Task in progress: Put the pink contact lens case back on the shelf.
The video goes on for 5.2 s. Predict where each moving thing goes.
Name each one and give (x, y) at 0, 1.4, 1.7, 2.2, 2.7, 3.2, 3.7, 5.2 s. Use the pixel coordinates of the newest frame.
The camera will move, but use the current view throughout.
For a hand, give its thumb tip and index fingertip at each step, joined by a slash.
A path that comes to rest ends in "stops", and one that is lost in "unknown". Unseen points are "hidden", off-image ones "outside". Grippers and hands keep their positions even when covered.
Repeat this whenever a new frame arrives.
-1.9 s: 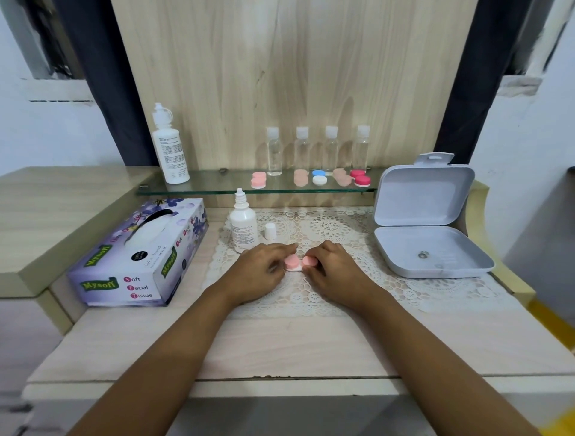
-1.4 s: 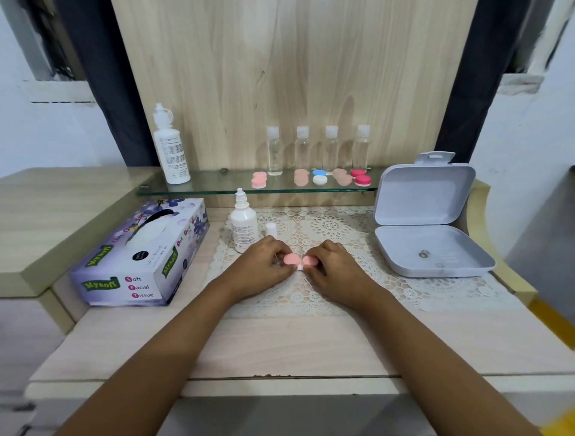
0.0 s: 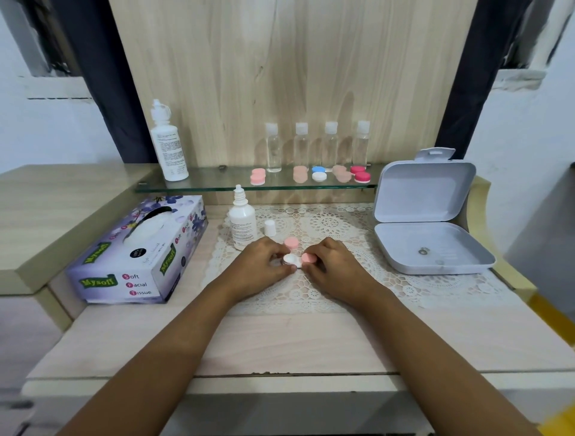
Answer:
white contact lens case base: (299, 261) (299, 263) (299, 262) (298, 262) (299, 262) (300, 262) (300, 262) (356, 226)
pink lens case cap: (308, 258) (307, 259) (308, 258) (308, 258) (309, 256) (315, 243) stops
right hand: (303, 261)/(303, 253) (309, 263)/(299, 248) (302, 262)/(302, 241) (303, 262)/(306, 252) (304, 260)/(304, 249) (312, 246)/(319, 244) (314, 243)/(309, 237) (360, 230)/(366, 219)

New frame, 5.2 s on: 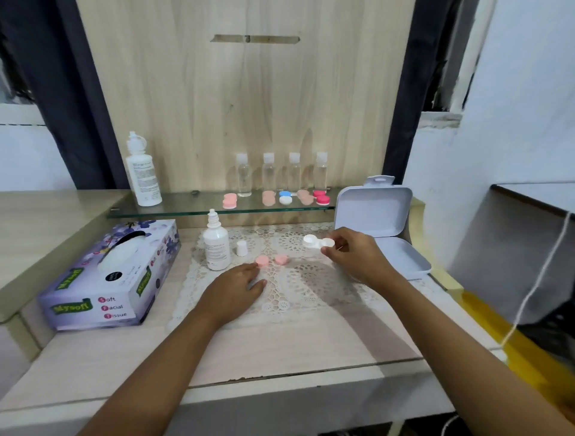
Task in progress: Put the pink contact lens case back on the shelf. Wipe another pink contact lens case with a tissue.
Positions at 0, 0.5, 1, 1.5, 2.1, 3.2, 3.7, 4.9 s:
white contact lens case base: (319, 243) (366, 242) (340, 243) (311, 244) (275, 277) stops
white tissue: (120, 253) (120, 253) (120, 253) (120, 253) (120, 253) (120, 253) (130, 245) (127, 244)
left hand: (265, 277)/(262, 261) (265, 277)/(262, 262) (265, 276)/(262, 261) (265, 276)/(263, 262) (257, 275)/(263, 261) (127, 245)/(139, 241) (124, 254)/(126, 260) (120, 242)/(127, 251)
right hand: (322, 246)/(327, 237) (376, 249)/(374, 238) (374, 247)/(349, 239) (313, 248)/(315, 233) (282, 275)/(281, 264) (282, 280)/(281, 273) (281, 280)/(281, 270) (283, 280)/(281, 268)

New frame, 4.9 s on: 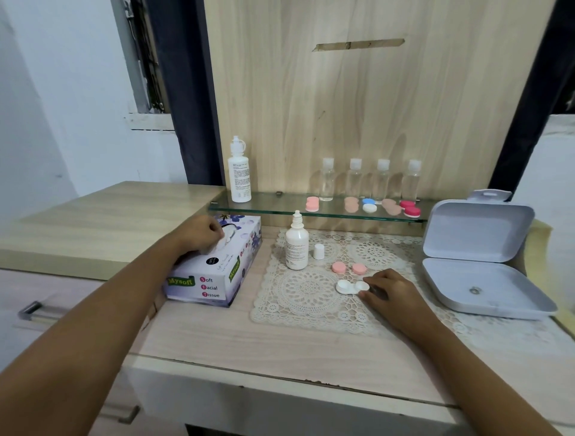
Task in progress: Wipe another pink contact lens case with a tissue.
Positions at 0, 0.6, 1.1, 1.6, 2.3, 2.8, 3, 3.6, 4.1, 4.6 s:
white tissue: (226, 234) (229, 233) (242, 204) (323, 274) (333, 301) (338, 303) stops
left hand: (217, 231)/(221, 240) (235, 234)/(234, 236) (249, 172)/(249, 179) (322, 229)/(334, 235) (345, 277)/(344, 275) (343, 287)/(349, 280) (342, 285)/(345, 273) (343, 283)/(346, 284) (340, 286)/(337, 293) (343, 286)/(343, 289)

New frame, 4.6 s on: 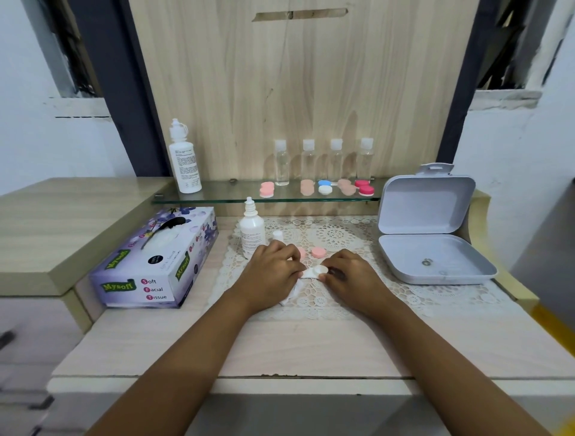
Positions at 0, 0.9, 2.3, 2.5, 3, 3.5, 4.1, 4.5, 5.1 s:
white tissue: (295, 287) (303, 265) (321, 273) (318, 272) (318, 273) (317, 273) (322, 274) (322, 261) (343, 265)
left hand: (302, 271)/(302, 275) (306, 246)/(309, 237) (308, 273)/(305, 266) (307, 273)/(305, 266) (307, 272)/(305, 263) (307, 272)/(305, 263) (306, 272)/(306, 262) (302, 257)/(300, 269) (316, 273)/(315, 249)
right hand: (320, 272)/(318, 265) (322, 255)/(319, 242) (327, 271)/(319, 271) (320, 275)/(315, 272) (321, 270)/(317, 266) (323, 275)/(317, 270) (320, 275)/(318, 271) (321, 259)/(320, 263) (329, 253)/(326, 250)

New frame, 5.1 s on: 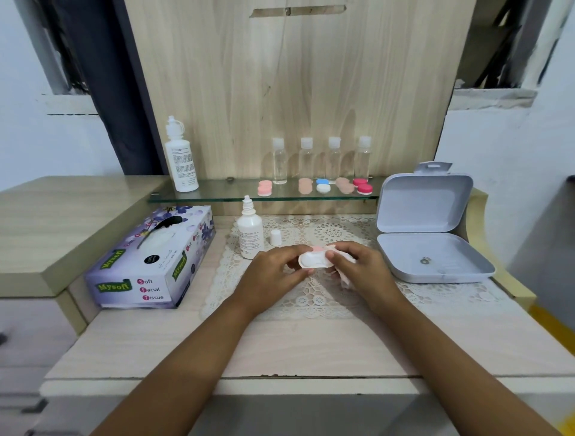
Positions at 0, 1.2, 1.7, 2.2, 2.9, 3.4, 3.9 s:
white contact lens case base: (314, 260) (308, 265) (306, 267) (311, 263) (311, 270) (311, 273) (309, 274)
white tissue: (342, 263) (315, 261) (310, 265) (325, 259) (330, 271) (339, 277) (335, 272)
left hand: (314, 272)/(314, 248) (313, 277)/(317, 261) (312, 280)/(316, 265) (309, 274)/(311, 255) (297, 273)/(303, 263) (311, 282)/(308, 269) (309, 283)/(298, 260)
right hand: (327, 252)/(325, 249) (313, 267)/(307, 266) (314, 270)/(305, 268) (333, 258)/(327, 255) (334, 267)/(331, 271) (340, 273)/(329, 261) (338, 272)/(329, 277)

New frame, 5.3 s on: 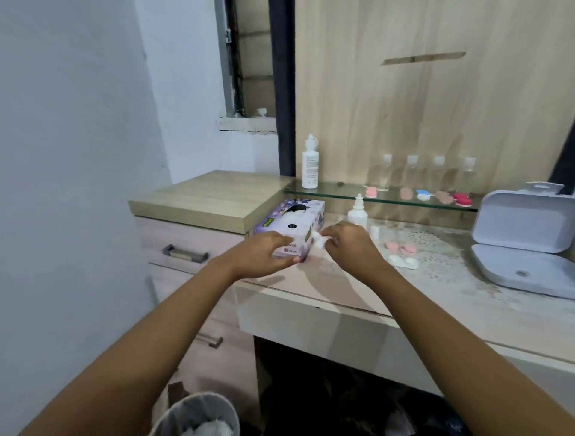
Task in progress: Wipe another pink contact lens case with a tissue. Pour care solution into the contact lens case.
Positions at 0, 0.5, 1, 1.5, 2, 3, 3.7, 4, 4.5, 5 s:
white tissue: (320, 239) (181, 280) (158, 363) (172, 414) (185, 422) hidden hidden hidden hidden hidden
small white solution bottle: (358, 217) (358, 217) (358, 217) (358, 217) (358, 217) (358, 217) (358, 217) (358, 217) (356, 219) (371, 228)
left hand: (299, 256)/(295, 243) (175, 296)/(172, 276) (148, 386)/(142, 372) (163, 425)/(158, 410) (157, 371)/(152, 353) (330, 245)/(324, 222) (407, 266)/(397, 255) (407, 257)/(396, 249) (368, 227)/(349, 214) (373, 238)/(371, 214)
right hand: (331, 240)/(320, 232) (197, 276)/(188, 270) (174, 360)/(163, 360) (184, 409)/(176, 404) (175, 351)/(172, 341) (353, 233)/(348, 217) (411, 265)/(413, 255) (407, 263)/(407, 256) stops

